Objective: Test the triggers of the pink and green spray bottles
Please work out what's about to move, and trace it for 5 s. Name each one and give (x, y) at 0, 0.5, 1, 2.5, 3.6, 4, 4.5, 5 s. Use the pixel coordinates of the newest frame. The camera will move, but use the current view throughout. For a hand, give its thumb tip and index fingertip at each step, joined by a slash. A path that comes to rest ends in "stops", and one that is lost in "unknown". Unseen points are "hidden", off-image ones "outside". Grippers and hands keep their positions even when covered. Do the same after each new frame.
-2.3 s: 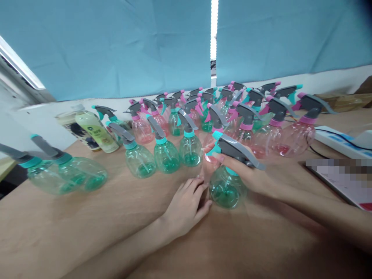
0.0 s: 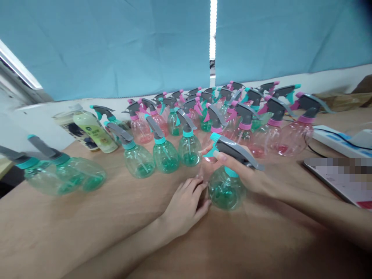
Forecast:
green spray bottle with gray trigger head: (227, 179) (227, 179) (227, 179) (228, 180) (227, 180) (227, 180) (229, 182) (212, 182)
left hand: (208, 201)/(209, 188) (209, 201)/(209, 188) (209, 201)/(209, 188) (208, 201)/(209, 187) (208, 200)/(209, 188) (208, 201)/(209, 188) (205, 195)/(210, 189) (205, 206)/(201, 180)
right hand: (213, 156)/(213, 162) (213, 156)/(207, 155) (215, 154)/(219, 164) (216, 156)/(221, 165) (214, 155)/(216, 162) (215, 154)/(221, 163) (214, 156)/(218, 165) (195, 161)/(192, 157)

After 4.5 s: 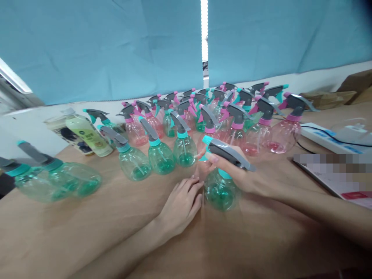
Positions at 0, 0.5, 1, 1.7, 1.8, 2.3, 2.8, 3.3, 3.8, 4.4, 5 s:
green spray bottle with gray trigger head: (221, 181) (206, 182) (145, 220) (102, 186) (105, 180) (105, 168) (101, 166) stops
green spray bottle with gray trigger head: (130, 157) (130, 157) (130, 157) (130, 157) (132, 162) (139, 158) (155, 197) (213, 187) (211, 180) (215, 180) (214, 180)
left hand: (200, 195)/(205, 189) (200, 205)/(195, 180) (150, 249)/(130, 213) (98, 203)/(81, 189) (103, 193)/(83, 181) (103, 175)/(83, 164) (152, 224)/(135, 189) (228, 221)/(212, 176) (204, 208)/(196, 178) (198, 202)/(195, 183) (196, 200)/(196, 184)
right hand: (205, 157)/(210, 165) (187, 162)/(185, 159) (87, 222)/(95, 202) (78, 174)/(81, 161) (91, 156)/(93, 142) (110, 144)/(109, 132) (115, 201)/(108, 169) (192, 186)/(190, 170) (191, 159)/(191, 161) (193, 158)/(198, 165) (194, 160)/(190, 159)

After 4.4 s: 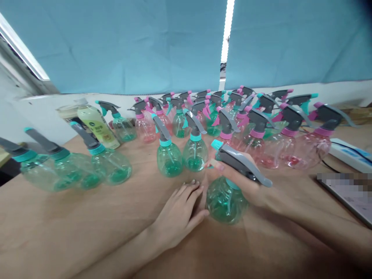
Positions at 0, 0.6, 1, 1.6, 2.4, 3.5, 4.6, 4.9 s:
right hand: (213, 165)/(216, 174) (213, 168)/(207, 165) (214, 168)/(209, 165) (216, 165)/(225, 174) (215, 168)/(211, 165) stops

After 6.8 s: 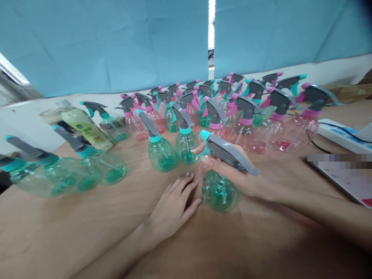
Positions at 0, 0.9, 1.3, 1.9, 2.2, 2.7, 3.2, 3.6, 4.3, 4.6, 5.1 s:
green spray bottle with gray trigger head: (222, 181) (222, 180) (222, 180) (223, 180) (223, 180) (223, 181) (224, 188) (216, 201) (205, 203) (205, 202) (207, 200)
right hand: (204, 161)/(203, 158) (205, 161)/(202, 158) (204, 160)/(203, 157) (205, 161)/(202, 158) (206, 160)/(203, 157) (206, 161)/(203, 158) (203, 161)/(200, 157) (197, 161)/(214, 169) (194, 164)/(192, 158) stops

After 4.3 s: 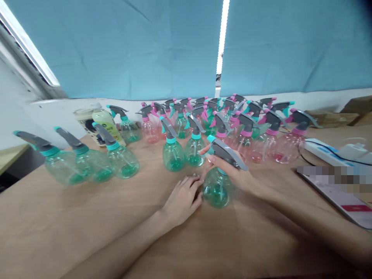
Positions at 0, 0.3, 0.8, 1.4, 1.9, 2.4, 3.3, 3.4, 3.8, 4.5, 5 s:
green spray bottle with gray trigger head: (219, 179) (219, 179) (219, 179) (224, 180) (224, 181) (217, 184) (136, 184) (141, 176) (149, 155) (145, 150) (145, 150)
green spray bottle with gray trigger head: (173, 150) (173, 150) (173, 150) (173, 150) (173, 150) (173, 150) (173, 150) (173, 150) (172, 152) (185, 183) (227, 192)
left hand: (201, 194)/(205, 186) (201, 194)/(204, 186) (201, 194)/(205, 186) (198, 186)/(206, 184) (205, 190)/(206, 181) (213, 202)/(208, 176) (138, 199)/(125, 179) (144, 187)/(132, 170) (152, 167)/(137, 152) (188, 213)/(173, 173) (239, 222)/(223, 175)
right hand: (208, 158)/(205, 155) (208, 158)/(206, 155) (208, 157)/(205, 155) (210, 155)/(220, 165) (208, 159)/(206, 158) (204, 160)/(201, 156) (146, 163)/(149, 152) (153, 141)/(158, 134) (161, 136)/(166, 121) (176, 171)/(170, 145) (222, 180)/(221, 154)

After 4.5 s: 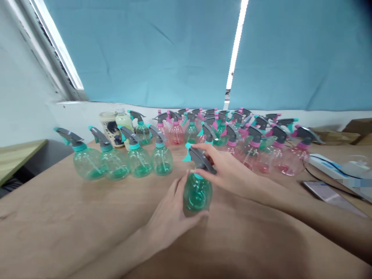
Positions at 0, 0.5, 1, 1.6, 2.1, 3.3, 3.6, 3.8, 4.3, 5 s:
green spray bottle with gray trigger head: (198, 184) (239, 196) (227, 184) (231, 176) (231, 177) (234, 177) stops
left hand: (205, 210)/(193, 172) (252, 223)/(236, 178) (235, 205)/(224, 170) (221, 199)/(217, 179) (221, 200)/(217, 181) (221, 198)/(220, 184) stops
right hand: (197, 170)/(192, 147) (240, 179)/(238, 158) (226, 159)/(225, 151) (226, 155)/(224, 149) (225, 155)/(223, 152) (228, 153)/(227, 152) (228, 153)/(227, 152) (228, 154)/(227, 152) (229, 154)/(227, 152) (229, 152)/(233, 156)

